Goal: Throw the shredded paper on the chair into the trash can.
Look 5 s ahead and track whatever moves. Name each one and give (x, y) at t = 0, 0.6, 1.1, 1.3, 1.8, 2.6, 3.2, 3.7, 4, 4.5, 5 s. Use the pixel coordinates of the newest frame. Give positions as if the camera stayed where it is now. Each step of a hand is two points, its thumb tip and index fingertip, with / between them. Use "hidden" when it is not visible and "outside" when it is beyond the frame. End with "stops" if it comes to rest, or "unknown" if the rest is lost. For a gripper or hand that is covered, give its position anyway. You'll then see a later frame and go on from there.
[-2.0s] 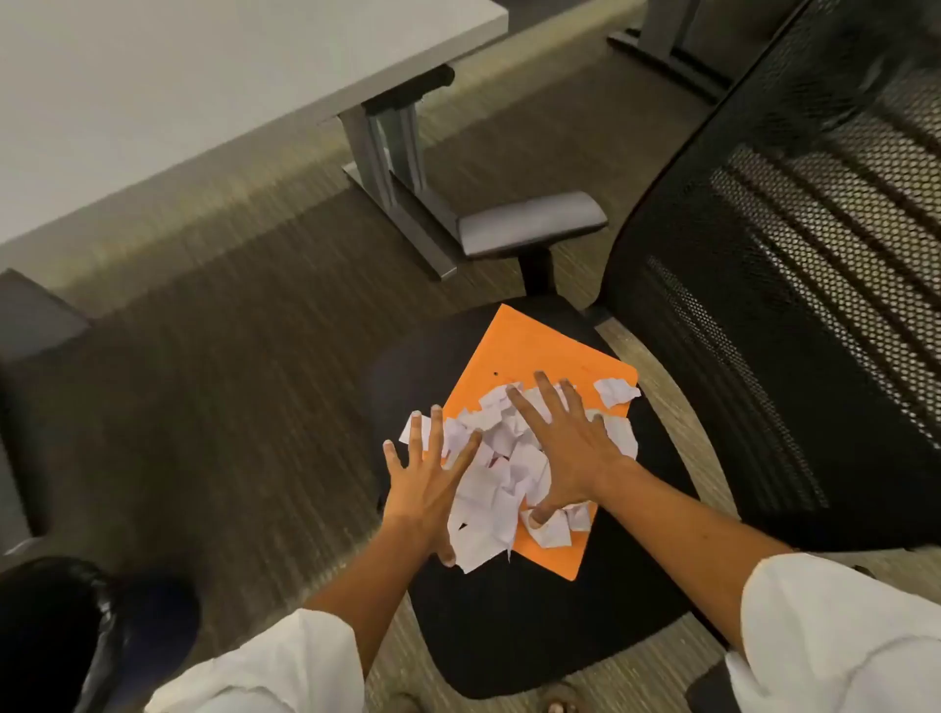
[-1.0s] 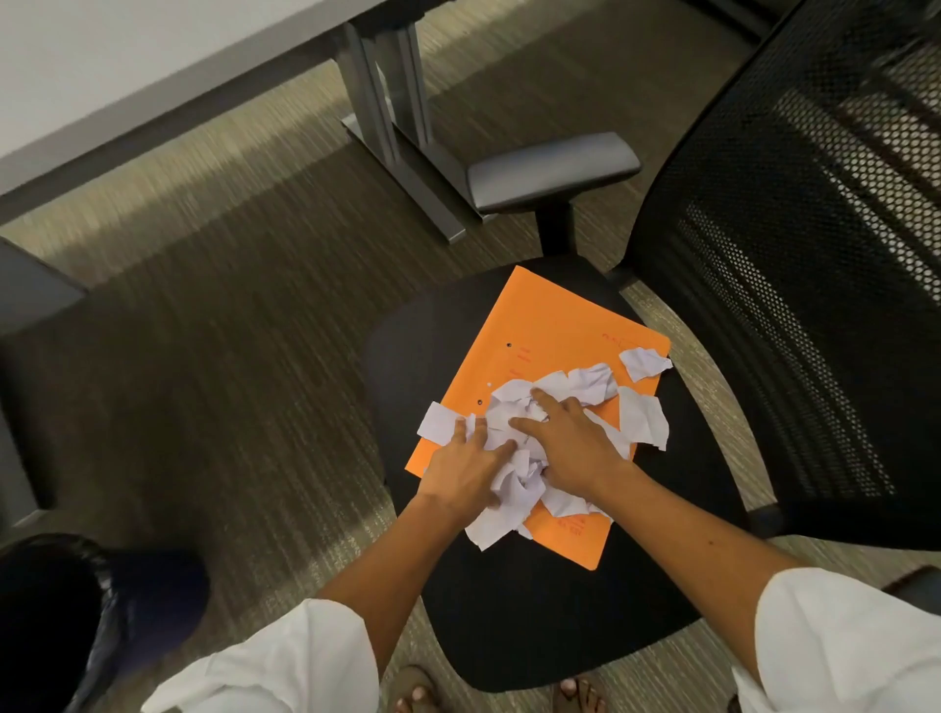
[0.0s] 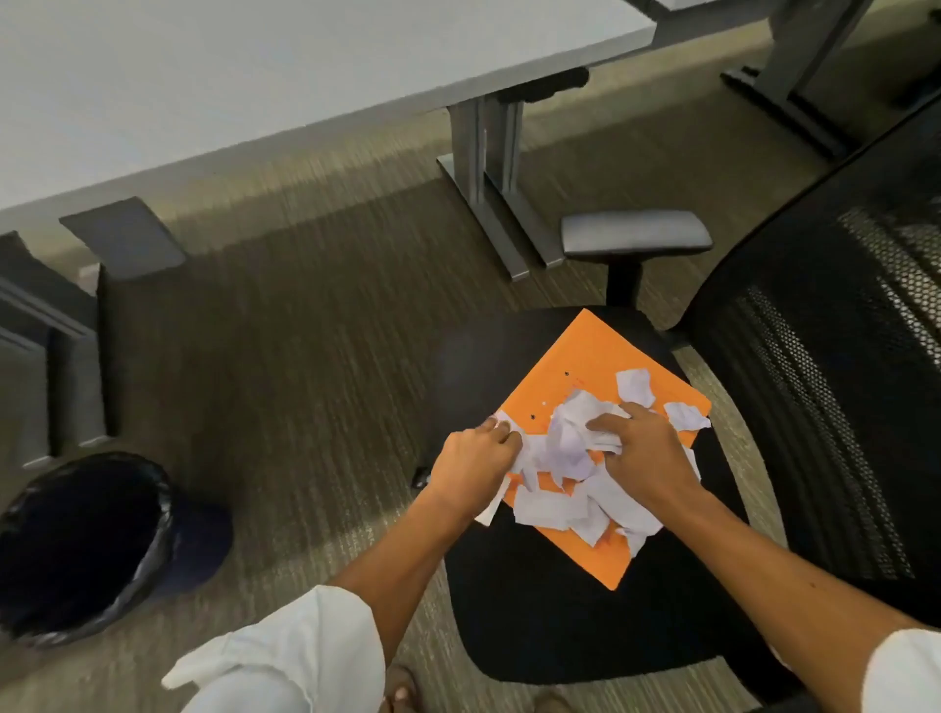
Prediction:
handful of white paper scraps: (500, 448) (147, 523) outside outside hidden hidden hidden hidden hidden hidden hidden
handful of white paper scraps: (591, 422) (206, 451) (11, 513) (34, 536) hidden hidden hidden hidden hidden hidden hidden
handful of white paper scraps: (544, 492) (544, 492) (544, 492) (544, 492) (544, 492) (544, 492) (544, 492) (572, 452) (569, 458) (578, 467) (575, 445)
handful of white paper scraps: (625, 500) (625, 500) (625, 500) (625, 500) (625, 500) (625, 500) (625, 500) (620, 450) (613, 447) (613, 450) (604, 451)
left hand: (492, 462)/(502, 445) (111, 538)/(134, 526) outside (24, 565)/outside (118, 531)/(55, 485) (492, 531)/(510, 403) (519, 528)/(568, 432) (567, 515)/(612, 420) (568, 487)/(602, 435) (589, 461)/(595, 449) (568, 463)/(576, 446)
right hand: (613, 445)/(593, 426) (240, 488)/(206, 470) (37, 528)/(18, 515) (36, 564)/(30, 502) (139, 540)/(156, 475) (570, 475)/(608, 401) (642, 534)/(667, 406) (619, 506)/(635, 388) (609, 500)/(614, 404) (609, 474)/(597, 447) (615, 463)/(596, 437)

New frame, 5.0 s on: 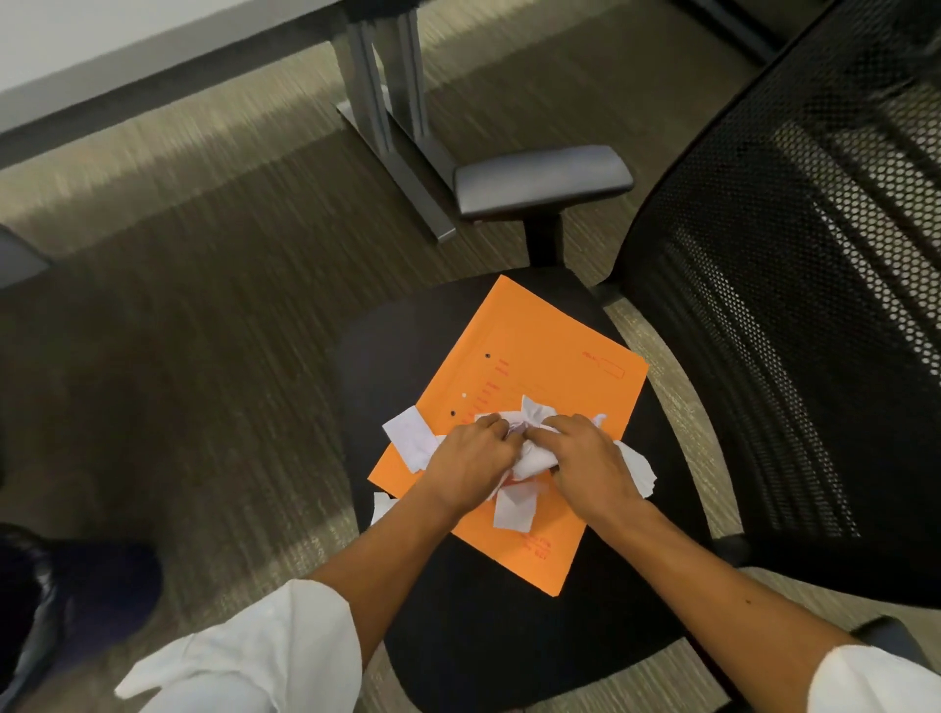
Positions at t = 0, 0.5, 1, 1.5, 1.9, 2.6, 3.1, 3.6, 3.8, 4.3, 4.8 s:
handful of white paper scraps: (503, 438) (337, 440) outside outside outside outside hidden hidden hidden hidden hidden
handful of white paper scraps: (538, 438) (382, 440) (41, 515) outside outside outside hidden hidden hidden hidden hidden
few white paper scraps: hidden (424, 509) (424, 509) (424, 509) (424, 509) (424, 509) (424, 509) (424, 509) (413, 501) (405, 497) (398, 509)
few crumpled white paper scraps: (635, 470) (635, 470) (635, 470) (635, 470) (635, 470) (635, 470) (635, 470) (615, 465) (593, 454) (535, 468) (525, 480)
left hand: (493, 465)/(501, 444) (306, 509)/(317, 477) outside outside outside outside (123, 611)/(80, 515) (451, 572)/(371, 482) (467, 542)/(379, 488) (440, 499)/(367, 512) (404, 512)/(391, 536)
right hand: (545, 457)/(523, 429) (374, 466)/(342, 437) (22, 541)/outside outside outside outside (327, 465)/(367, 418) (556, 500)/(634, 439) (508, 503)/(577, 438) (521, 498)/(524, 461) (529, 479)/(526, 463)

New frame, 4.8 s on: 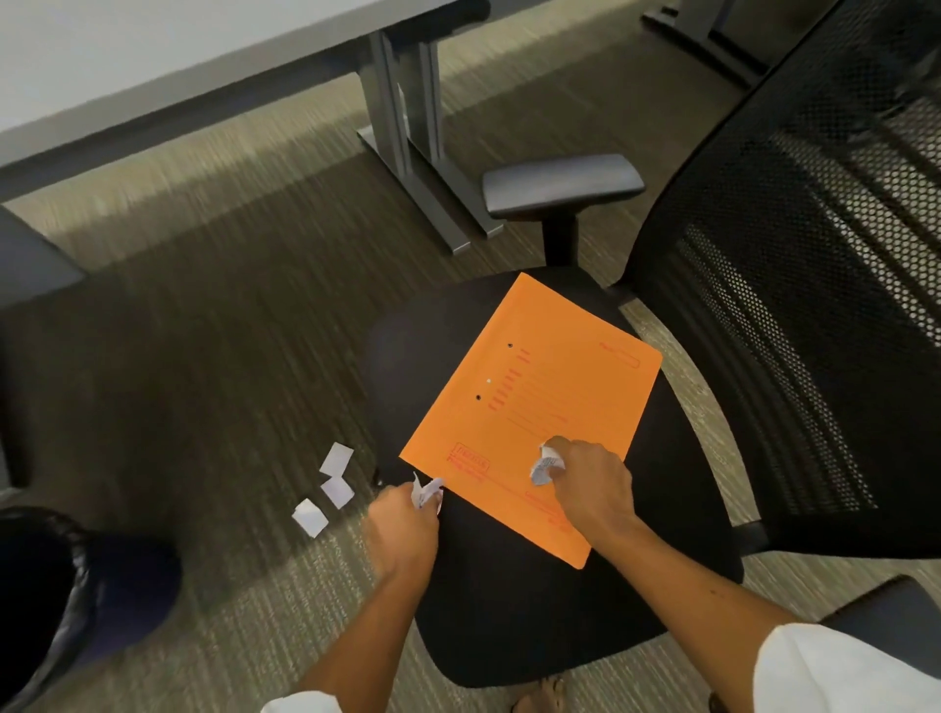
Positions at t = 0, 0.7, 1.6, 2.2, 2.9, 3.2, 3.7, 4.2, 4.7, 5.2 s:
few white paper scraps: (425, 492) (222, 571) outside outside hidden hidden hidden hidden hidden hidden
few crumpled white paper scraps: (547, 465) (343, 460) outside outside hidden hidden hidden hidden hidden hidden
flat white paper pieces: (312, 516) (312, 516) (312, 516) (312, 516) (312, 516) (306, 517) (351, 495) (343, 514) (334, 529) (333, 534)
small bunch of white paper pieces: (390, 501) (390, 501) (390, 501) (390, 501) (390, 501) (390, 501) (382, 513) (339, 473) (331, 470) (402, 409)
left hand: (435, 488)/(422, 510) (219, 569)/(196, 575) outside (12, 615)/outside (218, 594)/(228, 521) (263, 566)/(295, 513) (318, 522)/(348, 491) (313, 507)/(332, 493) (304, 509)/(318, 507) (315, 512)/(325, 497)
right hand: (553, 458)/(550, 444) (356, 462)/(365, 443) outside (132, 589)/(184, 544) (337, 526)/(363, 511) (374, 515)/(398, 498) (384, 511)/(391, 505) (344, 471)/(350, 465) (342, 465)/(341, 461) (401, 411)/(412, 402)

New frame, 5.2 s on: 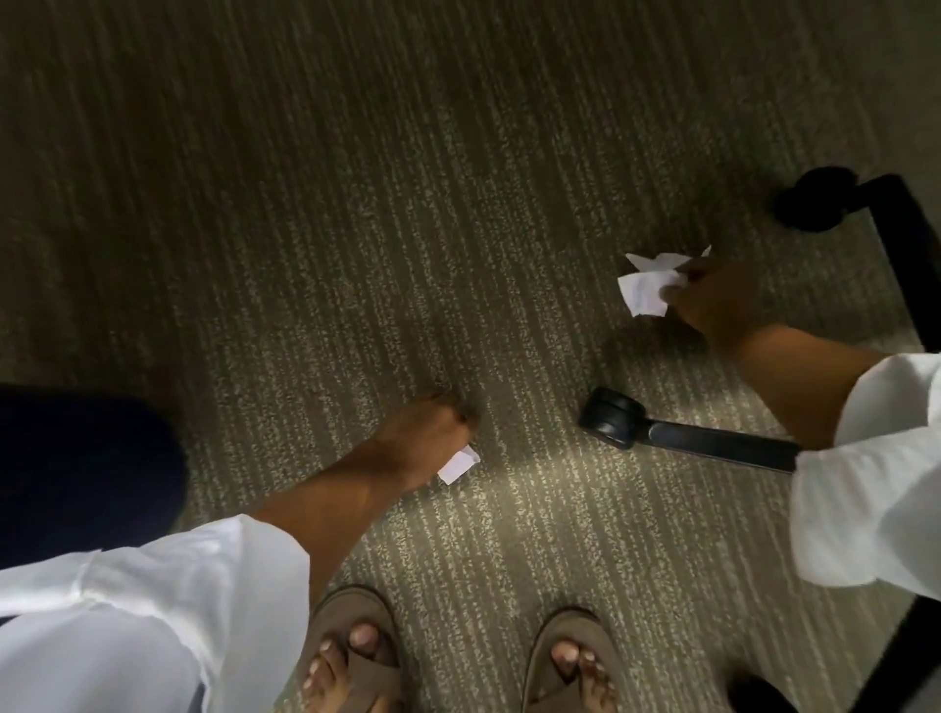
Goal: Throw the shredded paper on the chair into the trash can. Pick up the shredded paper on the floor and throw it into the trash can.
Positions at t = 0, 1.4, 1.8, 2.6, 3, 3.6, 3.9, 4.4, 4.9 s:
flat white paper pieces: (459, 463) outside outside hidden hidden hidden hidden hidden hidden
small bunch of white paper pieces: (651, 287) outside hidden hidden hidden hidden hidden hidden hidden
left hand: (461, 439)/(476, 411) outside outside outside outside unknown
right hand: (659, 293)/(675, 280) (12, 340)/outside unknown

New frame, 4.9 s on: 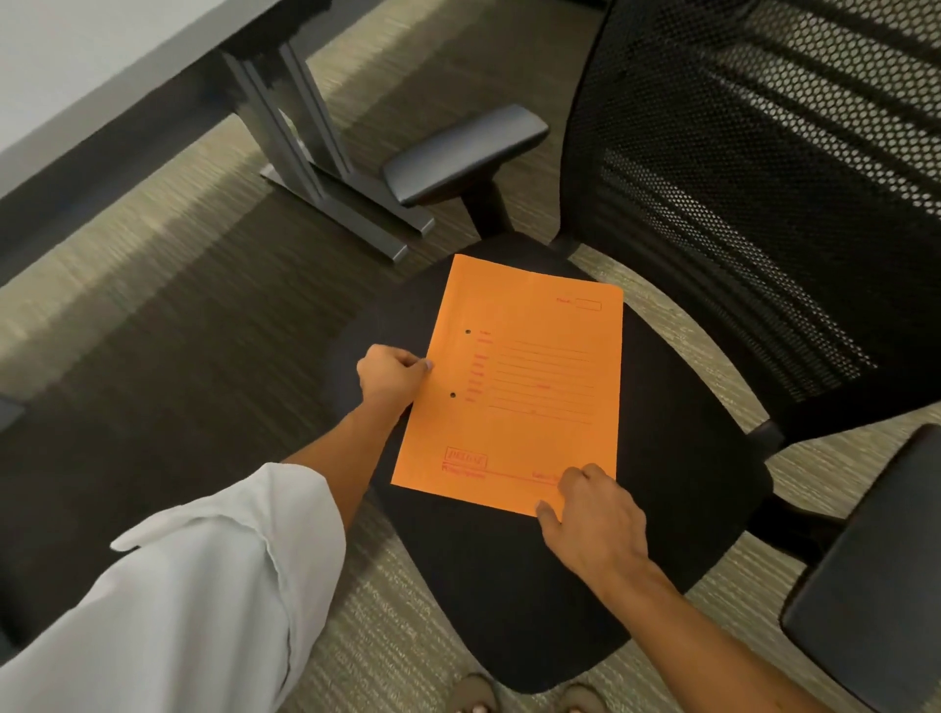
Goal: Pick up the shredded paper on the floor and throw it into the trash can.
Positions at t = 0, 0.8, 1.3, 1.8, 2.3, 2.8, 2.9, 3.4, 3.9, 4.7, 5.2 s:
left hand: (426, 359)/(423, 367) (73, 579)/(74, 596) outside outside outside (637, 564)/(542, 473) (916, 586)/(731, 449) outside outside/(917, 409) (808, 424)/(785, 430) (695, 412)/(681, 405)
right hand: (537, 493)/(560, 482) (288, 537)/(307, 518) outside outside/(131, 703) (198, 643)/(218, 624) (780, 503)/(785, 466) outside outside outside outside (893, 447)/(884, 429)

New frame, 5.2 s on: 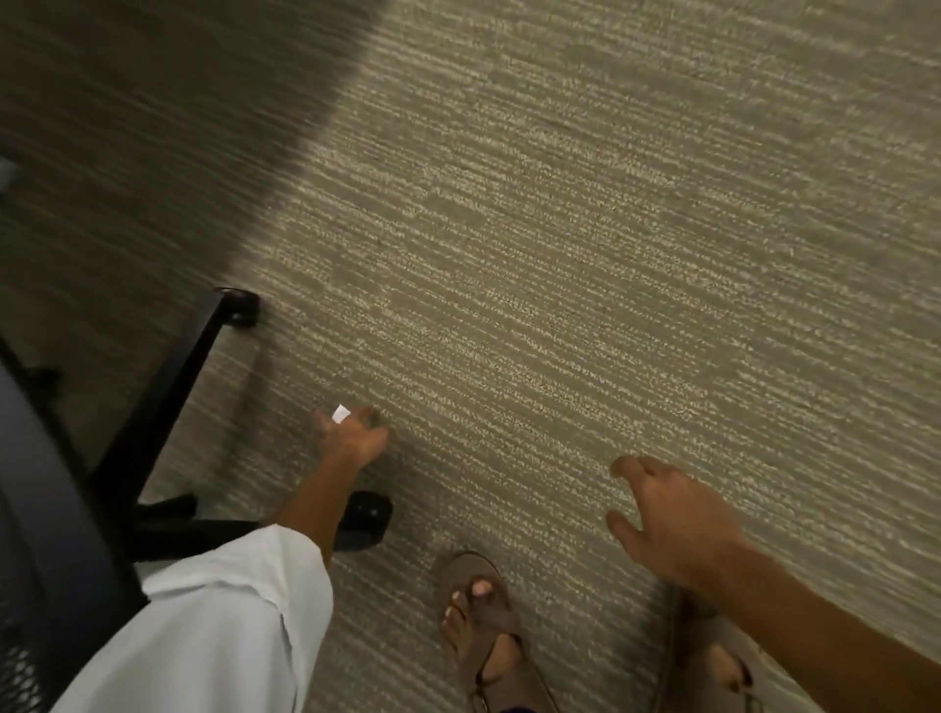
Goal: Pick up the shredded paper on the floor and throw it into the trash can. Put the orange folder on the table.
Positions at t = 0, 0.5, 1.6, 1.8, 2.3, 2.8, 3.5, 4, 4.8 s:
single white paper scrap: (341, 415) (434, 437) hidden hidden hidden hidden outside hidden hidden
left hand: (386, 435)/(379, 419) (441, 451)/(438, 439) unknown
right hand: (600, 506)/(607, 460) (589, 489)/(589, 443) unknown

